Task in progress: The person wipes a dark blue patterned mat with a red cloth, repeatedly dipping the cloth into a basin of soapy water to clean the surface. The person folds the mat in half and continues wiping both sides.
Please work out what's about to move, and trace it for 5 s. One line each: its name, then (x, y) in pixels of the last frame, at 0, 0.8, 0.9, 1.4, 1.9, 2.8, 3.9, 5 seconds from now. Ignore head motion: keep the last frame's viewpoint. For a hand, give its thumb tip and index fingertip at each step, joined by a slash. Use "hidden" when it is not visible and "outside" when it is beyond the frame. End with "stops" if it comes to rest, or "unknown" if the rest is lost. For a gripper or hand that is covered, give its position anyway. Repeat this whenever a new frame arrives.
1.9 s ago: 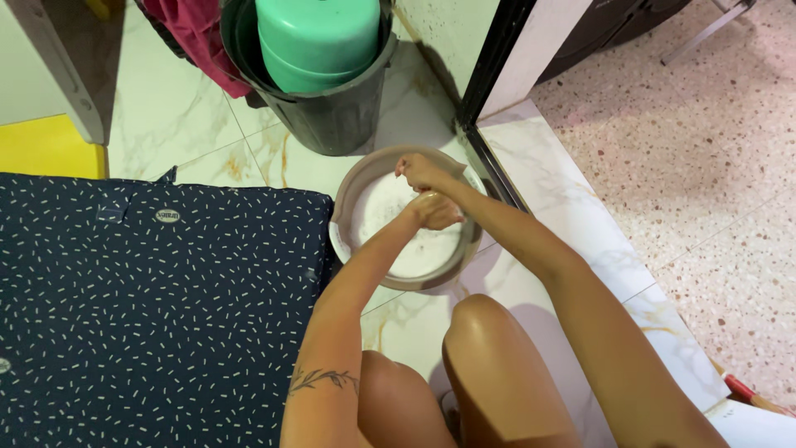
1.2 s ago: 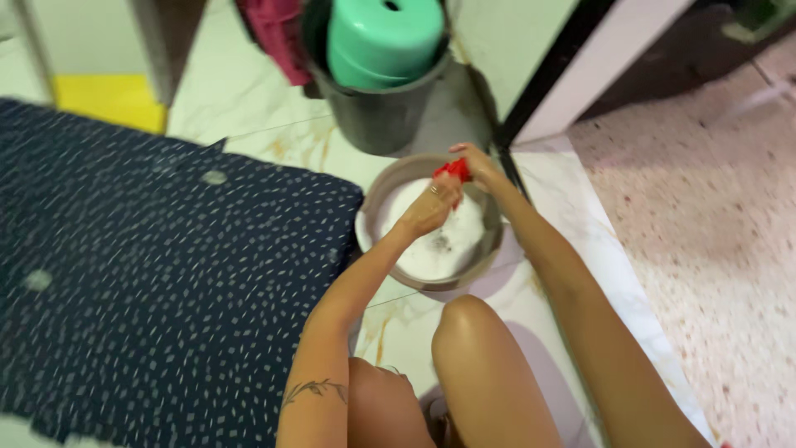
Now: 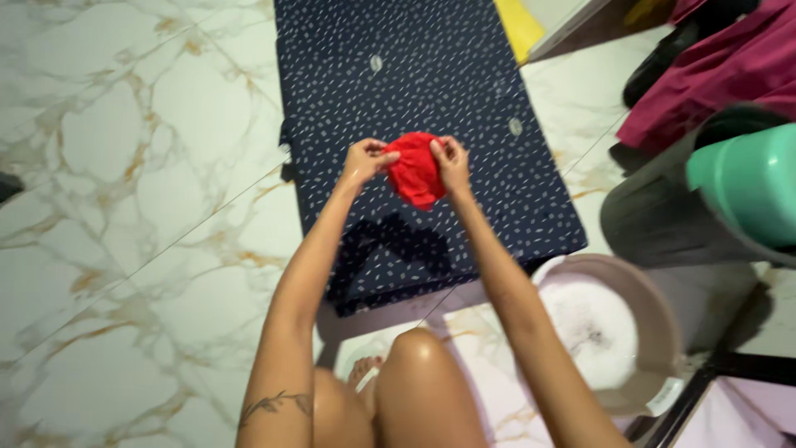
red cloth: (415, 169) (386, 168) (378, 172) (376, 150) (376, 153) (358, 155) (344, 249) (315, 192)
left hand: (394, 154)/(386, 148) (356, 123)/(371, 123) (349, 120)/(357, 115) (323, 139)/(321, 120) (310, 150)/(310, 142) (312, 164)/(307, 154) (296, 219)/(297, 213) (277, 216)/(284, 213)
right hand: (434, 144)/(434, 151) (404, 165)/(404, 172) (407, 163)/(411, 172) (444, 130)/(448, 118) (414, 168)/(409, 151) (356, 170)/(364, 155) (338, 275)/(317, 263) (295, 225)/(287, 212)

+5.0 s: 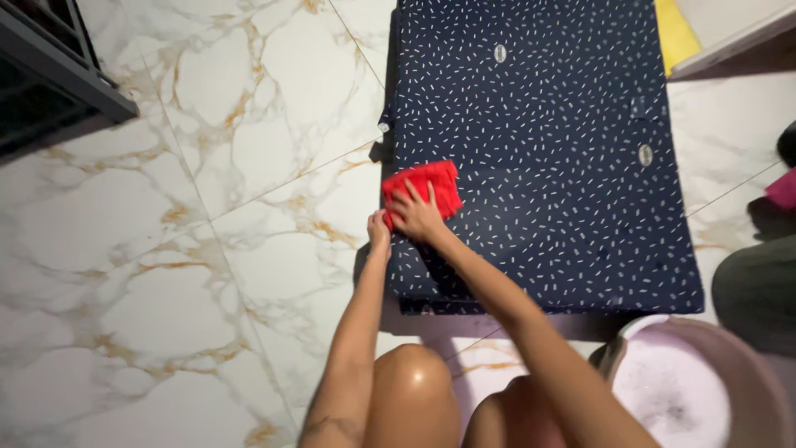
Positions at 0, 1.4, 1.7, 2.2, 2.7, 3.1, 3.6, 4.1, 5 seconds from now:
red cloth: (422, 192) (716, 307) (527, 292) (706, 304) (528, 212) (609, 297) (696, 251) (481, 180) (575, 168)
left hand: (379, 205)/(384, 204) (443, 261)/(445, 218) (449, 233)/(438, 218) (437, 260)/(448, 225) (449, 266)/(459, 227) (449, 266)/(458, 230) (470, 273)/(452, 237) (479, 267)/(457, 227) (457, 213)/(438, 186)
right hand: (394, 220)/(389, 205) (660, 259)/(679, 247) (497, 301)/(497, 283) (673, 270)/(697, 261) (502, 228)/(507, 203) (577, 285)/(599, 272) (652, 216)/(685, 204) (457, 198)/(457, 176) (540, 175)/(549, 157)

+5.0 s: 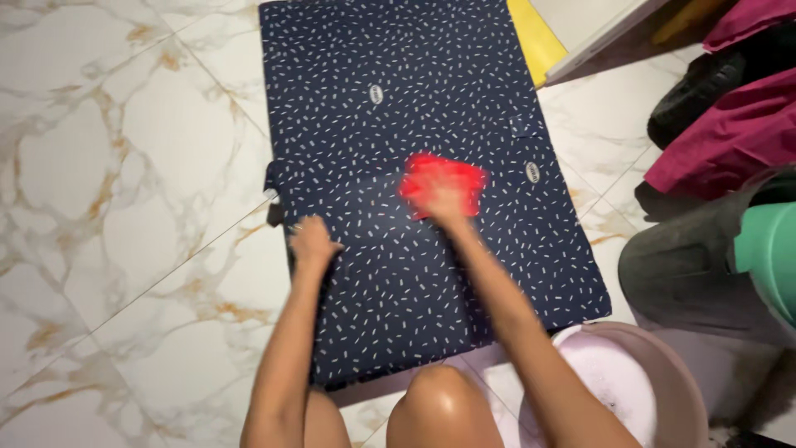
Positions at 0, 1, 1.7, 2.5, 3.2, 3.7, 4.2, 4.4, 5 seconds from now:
red cloth: (443, 187) (496, 143) (314, 136) (506, 128) (428, 179) (475, 103) (376, 104) (518, 111) (309, 96)
left hand: (342, 254)/(317, 230) (336, 256)/(307, 224) (337, 257)/(312, 227) (330, 261)/(307, 234) (329, 266)/(302, 236) (351, 230)/(314, 202) (351, 225)/(315, 197) stops
right hand: (413, 200)/(417, 180) (455, 148)/(462, 129) (287, 158)/(281, 138) (477, 117)/(490, 106) (412, 191)/(406, 173) (439, 103)/(445, 90) (355, 114)/(357, 100) (494, 87)/(509, 73) (299, 102)/(296, 87)

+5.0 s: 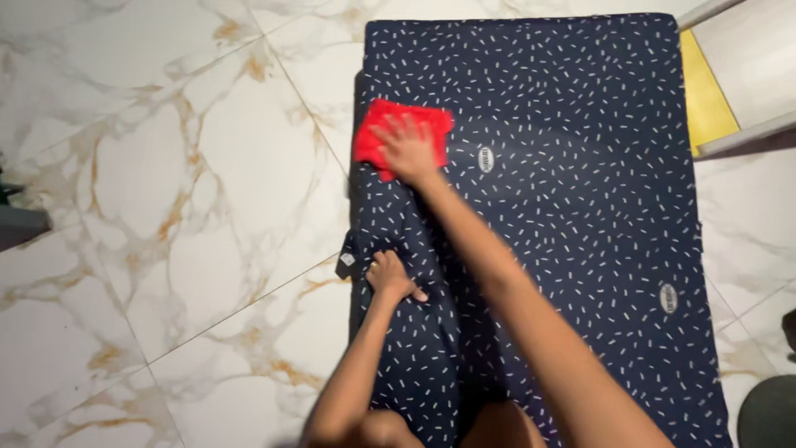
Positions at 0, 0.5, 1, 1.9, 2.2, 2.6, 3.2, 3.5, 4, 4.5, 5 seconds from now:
red cloth: (402, 138) (663, 150) (463, 151) (437, 323) (402, 257) (393, 227) (389, 271) (377, 234) (369, 235) (571, 277) (583, 375)
left hand: (423, 295)/(389, 253) (423, 293)/(389, 252) (425, 296)/(390, 251) (392, 257)/(383, 242) (407, 356)/(373, 318) (405, 345)/(374, 310) (406, 348)/(366, 305) (397, 344)/(371, 320) (340, 333)/(342, 338) (373, 335)/(354, 314) (368, 329)/(351, 291)
right hand: (390, 144)/(390, 126) (643, 119)/(674, 108) (440, 161)/(439, 136) (418, 337)/(407, 308) (379, 278)/(365, 256) (363, 270)/(370, 255) (361, 306)/(368, 296) (348, 263)/(357, 258) (350, 272)/(350, 258) (527, 277)/(547, 252) (561, 385)/(561, 359)

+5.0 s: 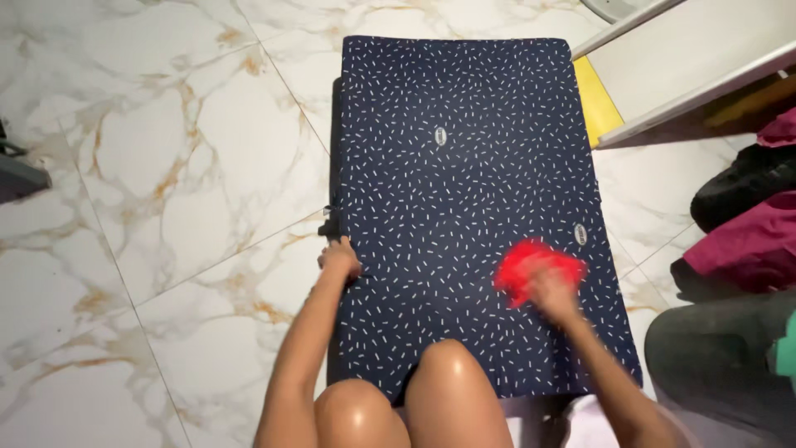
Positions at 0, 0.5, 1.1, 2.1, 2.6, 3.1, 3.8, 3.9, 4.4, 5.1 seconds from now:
red cloth: (537, 271) (422, 141) (392, 87) (366, 88) (402, 53) (491, 56) (418, 102) (432, 113) (489, 104) (569, 185)
left hand: (360, 266)/(343, 236) (389, 193)/(384, 175) (399, 174)/(373, 155) (390, 188)/(368, 164) (389, 191)/(359, 173) (385, 191)/(355, 177) (382, 191)/(352, 171) (381, 191)/(350, 171) (380, 188)/(349, 172) (388, 168)/(368, 159)
right hand: (522, 282)/(520, 264) (408, 148)/(409, 137) (377, 92)/(384, 71) (350, 98)/(345, 78) (384, 58)/(390, 47) (483, 51)/(497, 36) (412, 105)/(416, 87) (427, 119)/(426, 102) (473, 101)/(490, 89) (546, 181)/(560, 167)

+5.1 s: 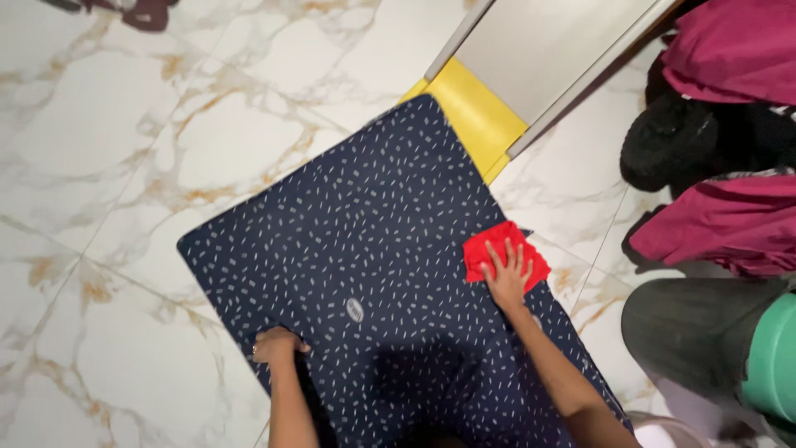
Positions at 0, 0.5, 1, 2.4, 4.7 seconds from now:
red cloth: (505, 256) (442, 173) (360, 148) (459, 204) (347, 360)
left hand: (311, 331)/(286, 326) (389, 267)/(350, 246) (389, 268)/(349, 245) (381, 272)/(337, 243) (279, 364)/(262, 354)
right hand: (479, 260)/(488, 236) (429, 176)/(439, 155) (343, 159)/(345, 147) (446, 211)/(457, 190) (366, 365)/(343, 347)

